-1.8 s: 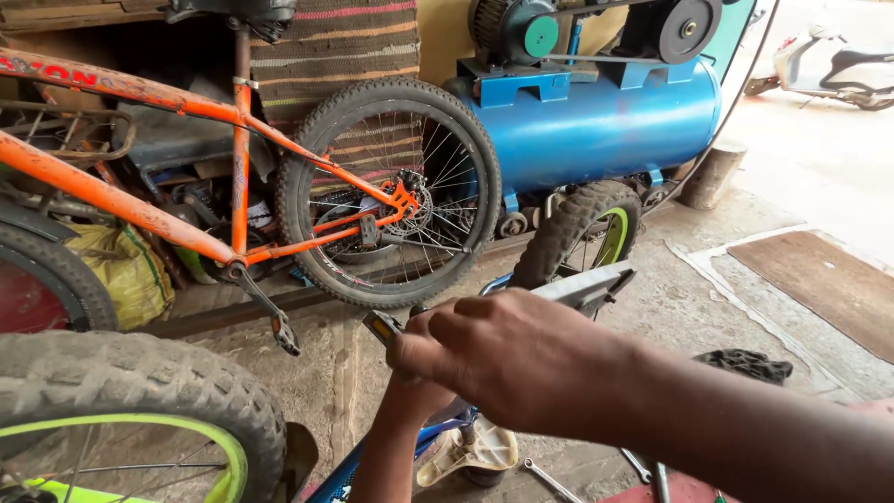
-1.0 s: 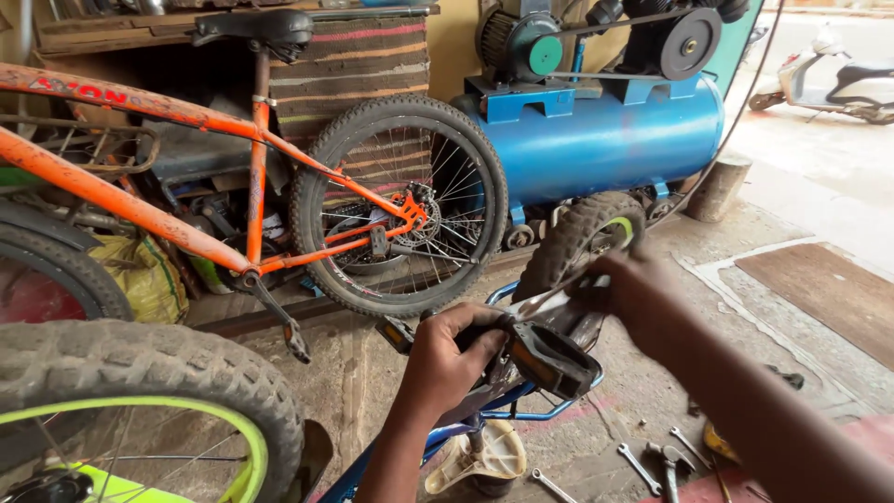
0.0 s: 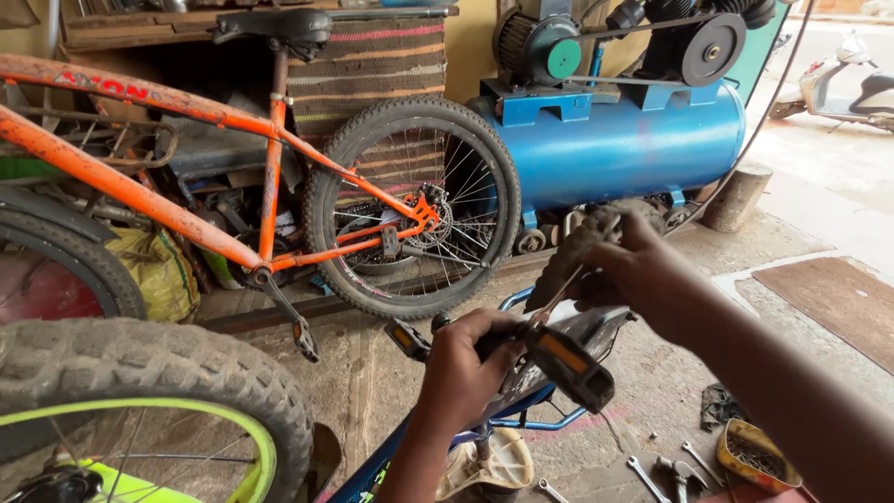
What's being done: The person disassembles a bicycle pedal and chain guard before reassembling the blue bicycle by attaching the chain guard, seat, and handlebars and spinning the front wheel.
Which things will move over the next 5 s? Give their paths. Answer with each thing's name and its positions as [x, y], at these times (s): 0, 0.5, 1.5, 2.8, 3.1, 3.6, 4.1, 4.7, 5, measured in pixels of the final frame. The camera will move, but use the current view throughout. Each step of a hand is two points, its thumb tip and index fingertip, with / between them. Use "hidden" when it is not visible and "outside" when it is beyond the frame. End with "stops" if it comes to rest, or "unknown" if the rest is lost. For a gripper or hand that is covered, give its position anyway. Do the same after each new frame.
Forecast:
silver open-end wrench: [562, 292] [539, 313] [572, 224] hidden hidden [599, 307] [562, 295] [551, 307] [561, 298]
blue and green child's bicycle: [475, 426] [482, 418] [484, 419] [458, 415] [458, 423] [452, 429] [455, 419] [443, 414] [442, 414]
left hand: [524, 344]/[526, 333] [523, 344]/[527, 333] [527, 342]/[530, 331] [464, 300]/[457, 323] [467, 302]/[459, 321] [462, 303]/[458, 325] [468, 304]/[464, 329] [471, 314]/[467, 328] [471, 315]/[464, 331]
right hand: [583, 248]/[590, 222] [558, 293]/[531, 295] [556, 299]/[528, 303] [554, 357]/[562, 329] [568, 374]/[556, 372] [627, 316]/[613, 313] [582, 264]/[545, 265] [587, 268]/[558, 263] [571, 290]/[553, 275]

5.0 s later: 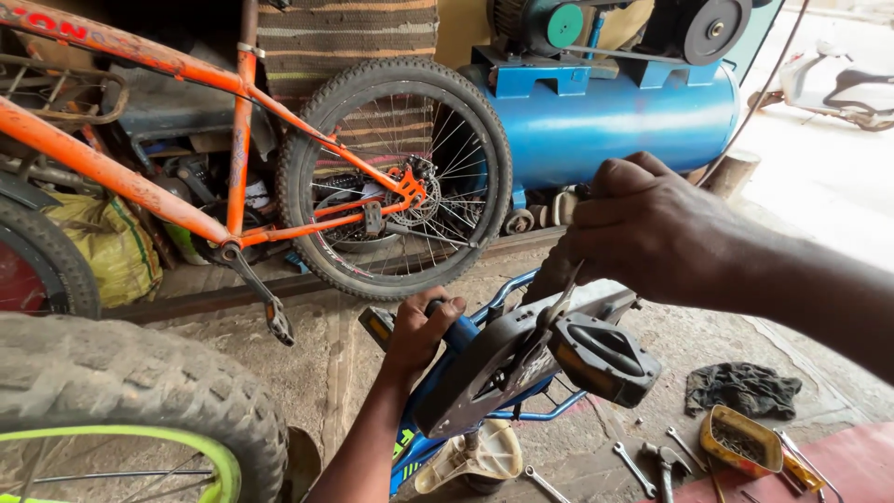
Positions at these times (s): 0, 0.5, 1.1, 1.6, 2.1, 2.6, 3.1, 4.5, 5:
blue and green child's bicycle: [426, 412] [426, 412] [426, 412] [422, 429] [421, 427] [427, 425] [427, 429] [412, 429] [413, 431]
right hand: [578, 285]/[557, 268] [593, 297]/[595, 291] [601, 303]/[598, 295] [581, 306]/[578, 303] [589, 261]/[591, 271] [603, 286]/[597, 276] [583, 320]/[586, 326] [595, 297]/[587, 288] [579, 305]/[573, 297]

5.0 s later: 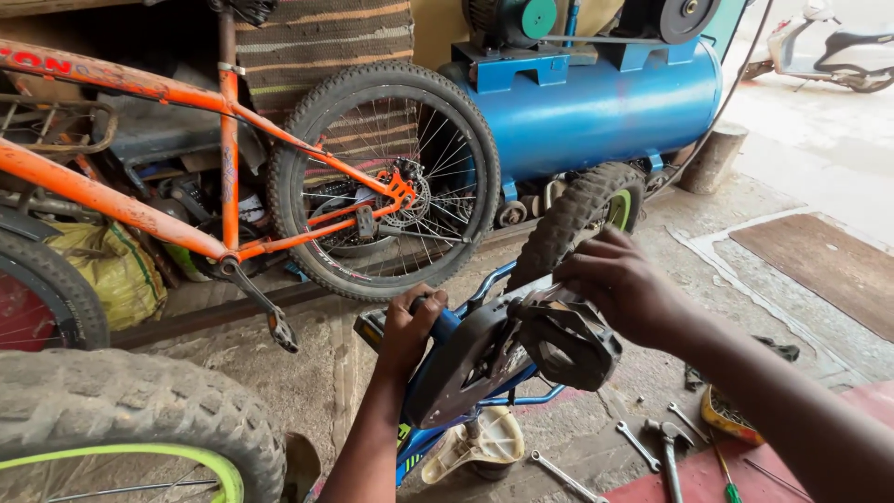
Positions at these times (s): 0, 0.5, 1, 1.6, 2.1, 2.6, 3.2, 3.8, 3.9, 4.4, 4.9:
silver open-end wrench: [545, 292] [549, 302] [519, 388] [482, 354] [446, 351] [625, 303] [656, 292] [598, 383] [586, 399] [565, 408] [566, 417]
black pedal with orange reflector: [567, 344] [567, 344] [567, 344] [567, 344] [567, 344] [567, 344] [569, 355] [537, 462] [531, 465] [542, 474] [554, 457]
blue and green child's bicycle: [419, 426] [421, 430] [428, 428] [421, 399] [420, 425] [411, 434] [411, 434] [451, 419] [458, 416] [472, 456] [472, 456]
left hand: [442, 298]/[441, 313] [442, 298]/[444, 315] [447, 296]/[448, 315] [447, 295]/[446, 310] [448, 294]/[447, 307] [461, 288]/[446, 285] [672, 361]/[617, 310] [593, 472]/[543, 426] [586, 496]/[539, 436] [571, 460]/[545, 450] [588, 456]/[539, 436]
right hand: [565, 287]/[559, 280] [580, 290]/[570, 299] [526, 420]/[503, 401] [503, 346]/[480, 337] [501, 320]/[473, 313] [681, 327]/[647, 305] [673, 294]/[656, 273] [628, 355]/[598, 354] [625, 382]/[587, 376] [593, 400]/[569, 387] [609, 391]/[572, 382]

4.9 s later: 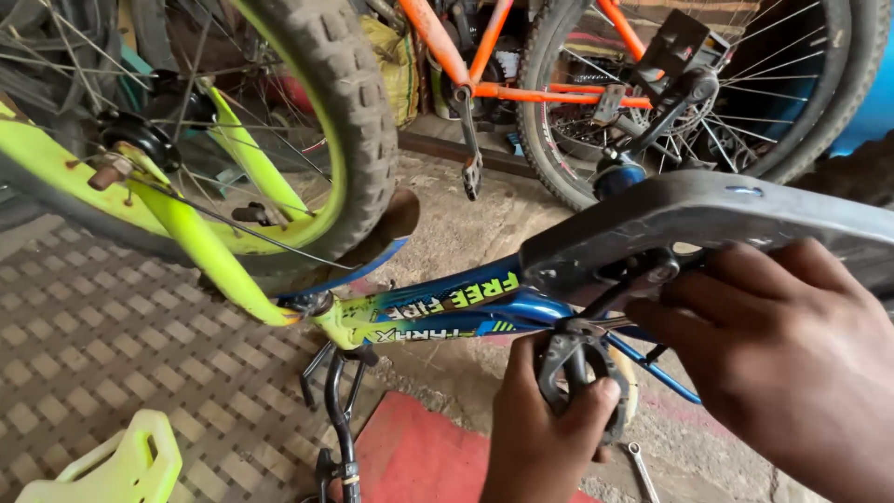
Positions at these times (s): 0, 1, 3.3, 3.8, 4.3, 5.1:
silver open-end wrench: [608, 323] hidden [658, 342] [649, 335] [649, 340] [582, 335]
black pedal with orange reflector: [580, 374] [562, 388] [628, 437] [628, 437] [628, 437] [607, 406]
left hand: [608, 386]/[575, 340] [581, 386]/[558, 323] unknown
right hand: [689, 334]/[645, 292] [586, 322]/[577, 307] [669, 371]/[670, 361] [662, 360]/[667, 352] [667, 358]/[672, 343] [604, 351]/[599, 338]

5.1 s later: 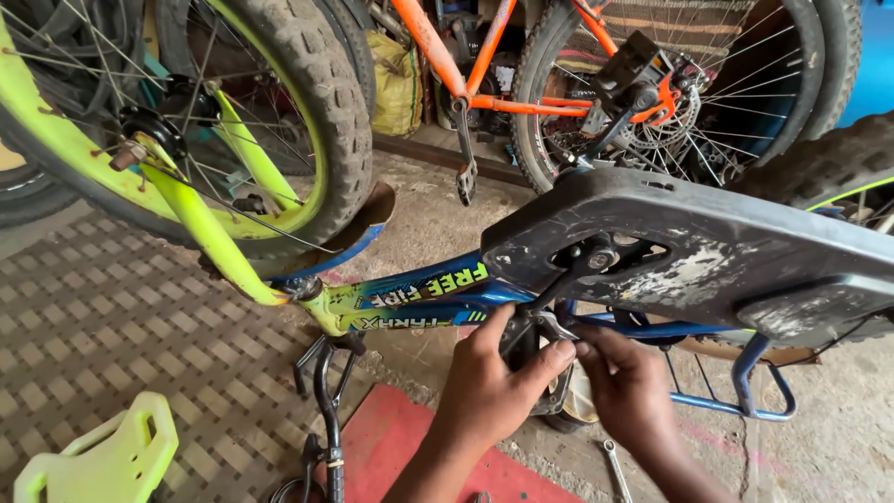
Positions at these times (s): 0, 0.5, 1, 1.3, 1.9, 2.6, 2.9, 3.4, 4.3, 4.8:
silver open-end wrench: [559, 331] [567, 333] [587, 327] [599, 324] hidden hidden [521, 311] [541, 331] hidden hidden
black pedal with orange reflector: [535, 361] [544, 356] [533, 362] [525, 366] [497, 384] [483, 391] [492, 385] [498, 385] [537, 368] [550, 372]
left hand: [570, 349]/[548, 333] [578, 354]/[547, 310] [561, 351]/[544, 317] [562, 346]/[546, 315] [538, 362]/[527, 308] [525, 366]/[516, 314] [526, 366]/[521, 318] [524, 364]/[521, 315] [544, 358]/[526, 311] [557, 341]/[548, 325]
right hand: [579, 347]/[575, 336] [591, 345]/[585, 336] [531, 375]/[532, 355] [641, 354]/[634, 337] [510, 319]/[515, 311] [519, 324]/[503, 301] [564, 323]/[551, 316] [561, 342]/[570, 343] [561, 363]/[553, 345] [583, 437]/[589, 430]

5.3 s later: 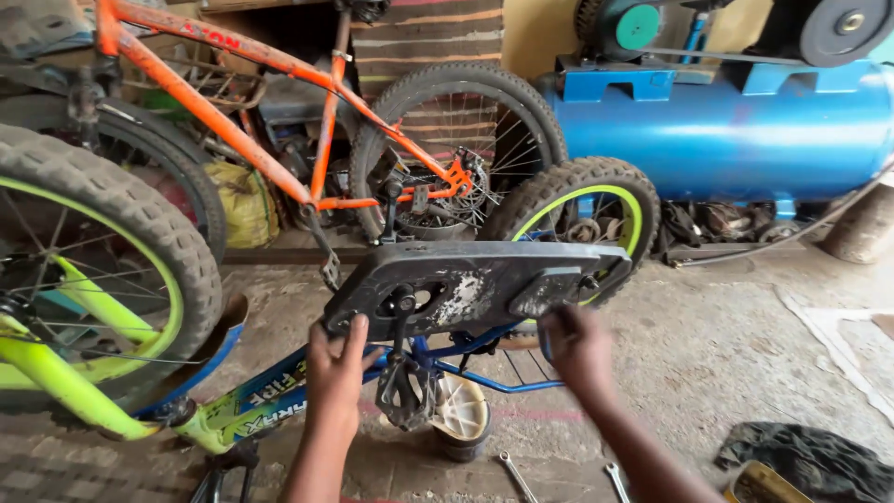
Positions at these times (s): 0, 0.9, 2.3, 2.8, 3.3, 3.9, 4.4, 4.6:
black chain guard: [475, 289] [476, 286] [479, 287] [459, 289] stops
left hand: [359, 322]/[346, 318] [352, 312]/[340, 314] [347, 301]/[346, 317] [596, 293]/[574, 240] [595, 278]/[566, 256] stops
right hand: [549, 319]/[549, 318] [626, 270]/[607, 270] [591, 296]/[579, 294] [595, 297]/[580, 300] [602, 293]/[582, 304] [605, 293]/[576, 307] [602, 296]/[569, 322] [613, 297]/[581, 306]

